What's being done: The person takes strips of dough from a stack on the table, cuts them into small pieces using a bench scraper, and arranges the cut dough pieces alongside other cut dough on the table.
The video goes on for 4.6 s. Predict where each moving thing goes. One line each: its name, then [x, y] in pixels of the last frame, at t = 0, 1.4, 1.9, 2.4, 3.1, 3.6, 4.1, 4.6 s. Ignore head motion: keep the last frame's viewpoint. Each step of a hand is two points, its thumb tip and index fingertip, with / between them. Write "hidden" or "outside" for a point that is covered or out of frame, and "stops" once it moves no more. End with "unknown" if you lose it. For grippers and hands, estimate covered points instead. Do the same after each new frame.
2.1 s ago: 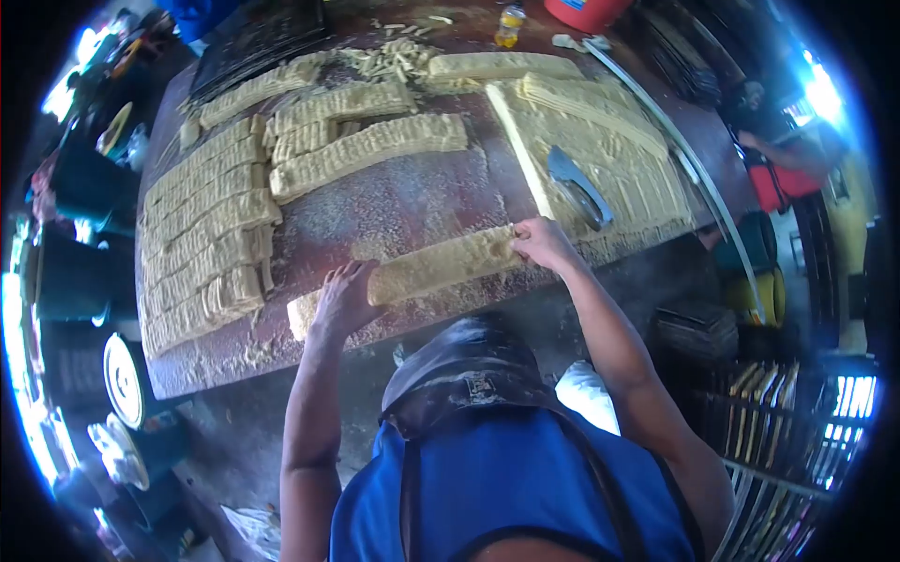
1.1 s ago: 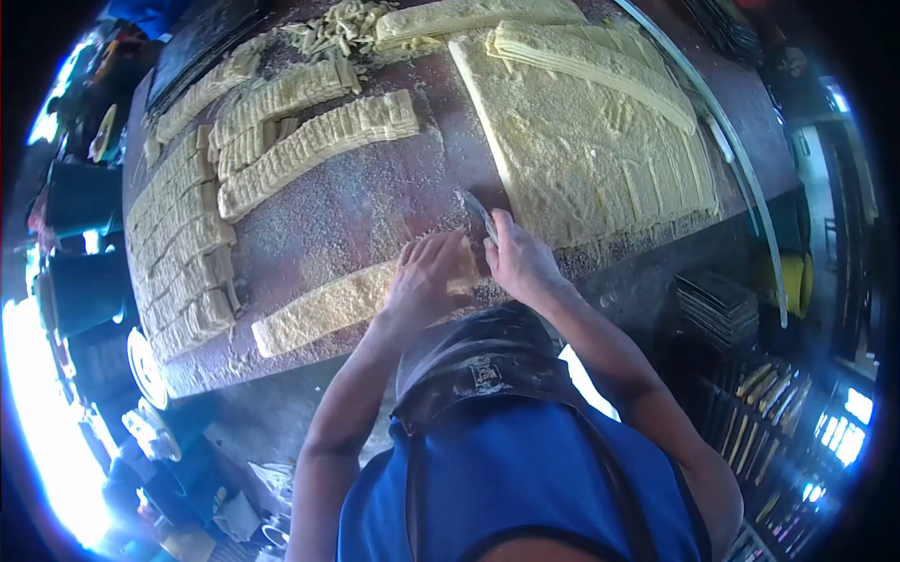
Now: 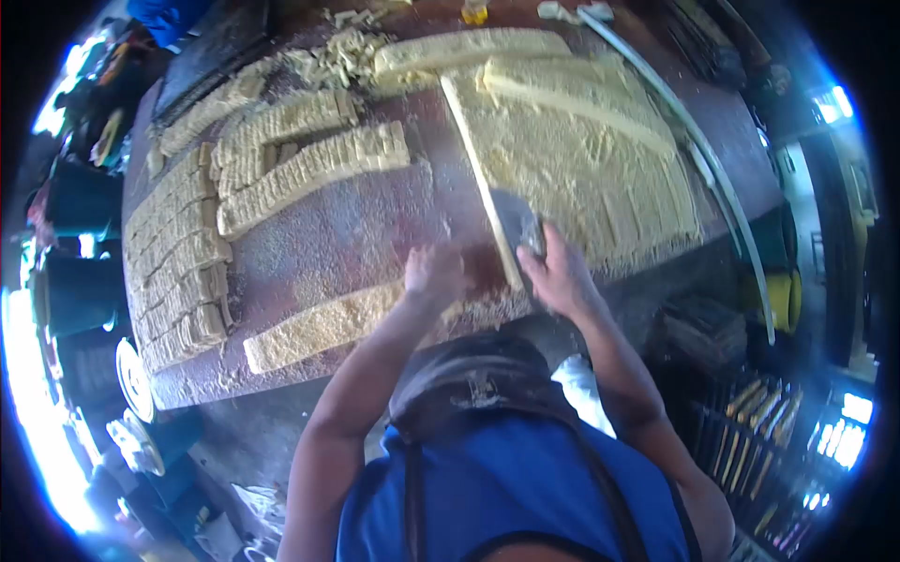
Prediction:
long dough strip: [357, 313] [350, 313] [346, 313] stops
metal bench scraper: [519, 229] [440, 293] [426, 292] [425, 291] [407, 299] [395, 295] [393, 288] [386, 301]
left hand: [469, 272]/[452, 266] [429, 292]/[428, 280] [415, 294]/[416, 278] [405, 298]/[406, 278] [397, 301]/[398, 281] [383, 303]/[385, 284] [374, 307]/[378, 289] [370, 302]/[376, 291]
right hand: [521, 253]/[535, 228] [442, 326]/[456, 313] [430, 321]/[444, 305] [424, 321]/[439, 304] [409, 330]/[426, 312] [394, 323]/[410, 312] [392, 325]/[410, 308] [386, 313]/[400, 290]

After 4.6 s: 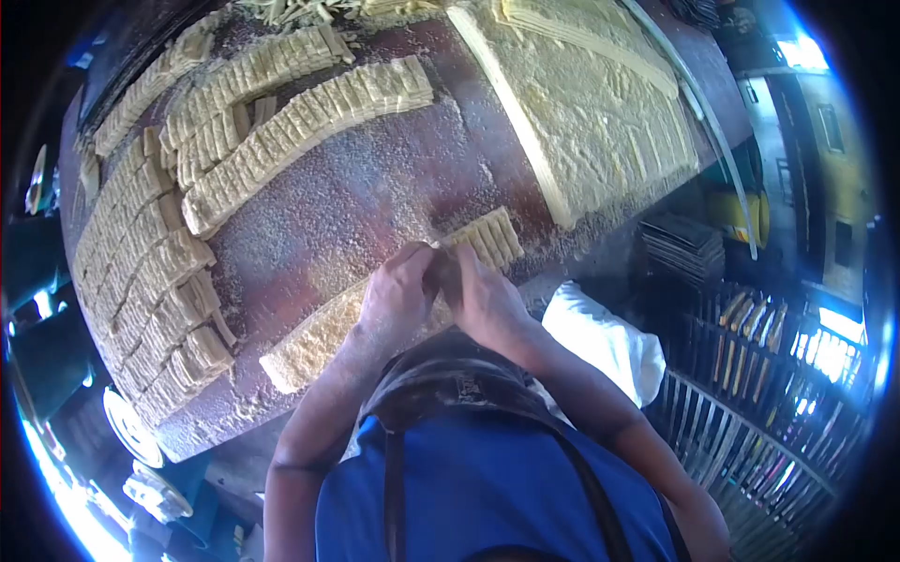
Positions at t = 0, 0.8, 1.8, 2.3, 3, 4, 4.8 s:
long dough strip: [387, 295] [380, 300] [376, 300] [372, 303] [367, 305] [362, 308] [361, 309]
metal bench scraper: [449, 268] [435, 278] [406, 284] [401, 294] [404, 312] [385, 293] [371, 332]
left hand: [426, 273]/[434, 258] [421, 286]/[423, 272] [397, 297]/[400, 277] [387, 301]/[391, 288] [380, 305]/[379, 288] [363, 313]/[364, 295] [348, 326]/[350, 308]
right hand: [451, 281]/[461, 252] [445, 297]/[456, 277] [417, 314]/[435, 301] [417, 332]/[431, 318] [412, 354]/[433, 340] [394, 325]/[410, 308] [379, 373]/[399, 356]

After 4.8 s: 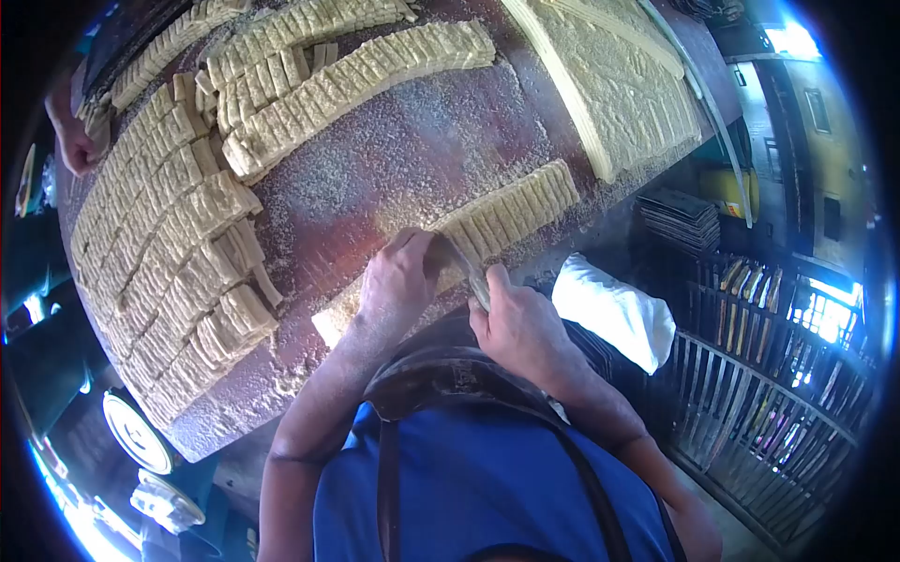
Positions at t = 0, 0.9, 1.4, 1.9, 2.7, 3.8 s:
long dough strip: [444, 246] [438, 246] [438, 249] [437, 251] [430, 260] [418, 266]
metal bench scraper: [464, 264] [439, 246] [413, 248] [398, 250] [421, 297] [397, 307]
left hand: [429, 265]/[433, 246] [417, 268]/[417, 252] [414, 281]/[412, 262] [395, 290]/[399, 274] [392, 301]/[388, 273] [370, 305]/[367, 288]
right hand: [475, 307]/[493, 287] [446, 279]/[464, 258] [431, 290]/[446, 270] [418, 306]/[432, 284] [427, 341]/[445, 317] [409, 346]/[427, 324]

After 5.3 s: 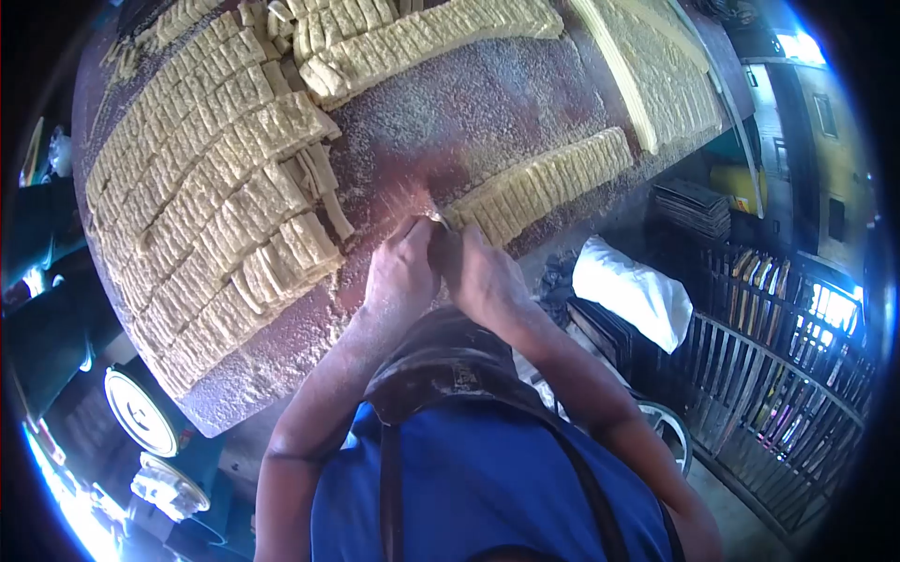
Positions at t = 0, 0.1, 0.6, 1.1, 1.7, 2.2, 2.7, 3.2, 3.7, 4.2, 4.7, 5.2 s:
long dough strip: [496, 209] [497, 205] [495, 211] [492, 213] [496, 206] [490, 213] [488, 215] [486, 211] [491, 210] [495, 203] [511, 186] [511, 186]
metal bench scraper: [444, 237] [458, 228] [434, 244] [452, 271] [424, 228] [431, 270] [423, 277] [409, 253] [403, 277] [401, 292] [436, 264] [641, 271]
left hand: [433, 248]/[432, 226] [436, 253]/[437, 228] [427, 264]/[426, 243] [414, 265]/[413, 244] [415, 267]/[412, 240] [401, 265]/[402, 245] [395, 278]/[394, 255] [393, 272]/[392, 252] [388, 275]/[384, 257] [378, 280]/[378, 265] [374, 270]/[373, 268] [373, 268]/[363, 258]
right hand: [452, 260]/[467, 242] [463, 261]/[481, 245] [439, 273]/[455, 249] [451, 311]/[474, 290] [431, 264]/[450, 243] [428, 301]/[447, 281] [427, 319]/[450, 303] [411, 286]/[434, 270] [403, 307]/[427, 289] [398, 326]/[424, 308] [447, 269]/[450, 261] [646, 281]/[644, 274]

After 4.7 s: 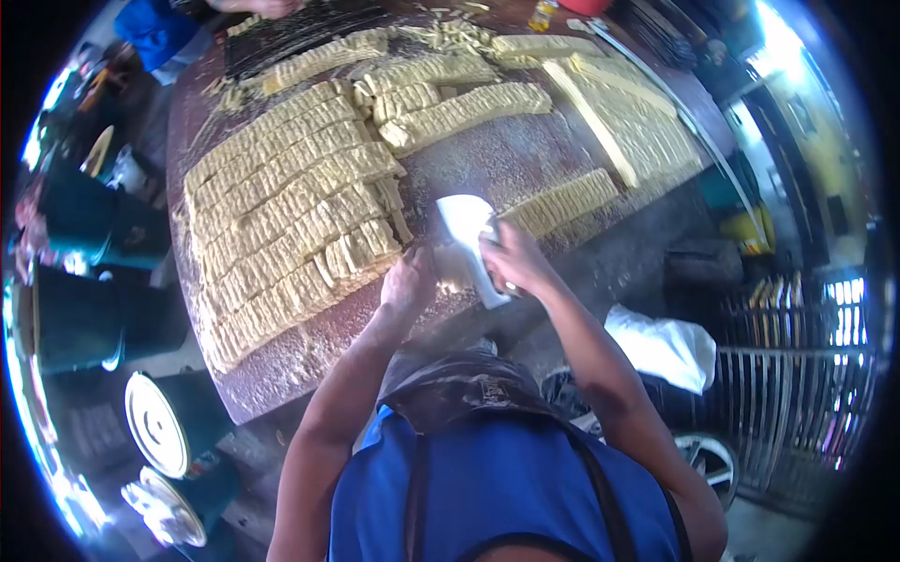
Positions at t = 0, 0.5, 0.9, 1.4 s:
metal bench scraper: [474, 243] [633, 259] [642, 212] [670, 157]
left hand: [427, 265]/[425, 264] [425, 265]/[418, 257] [474, 104]/[466, 105] [467, 118]/[462, 107]
right hand: [481, 244]/[483, 243] [639, 265]/[637, 262] [647, 225]/[649, 227] [665, 159]/[668, 144]

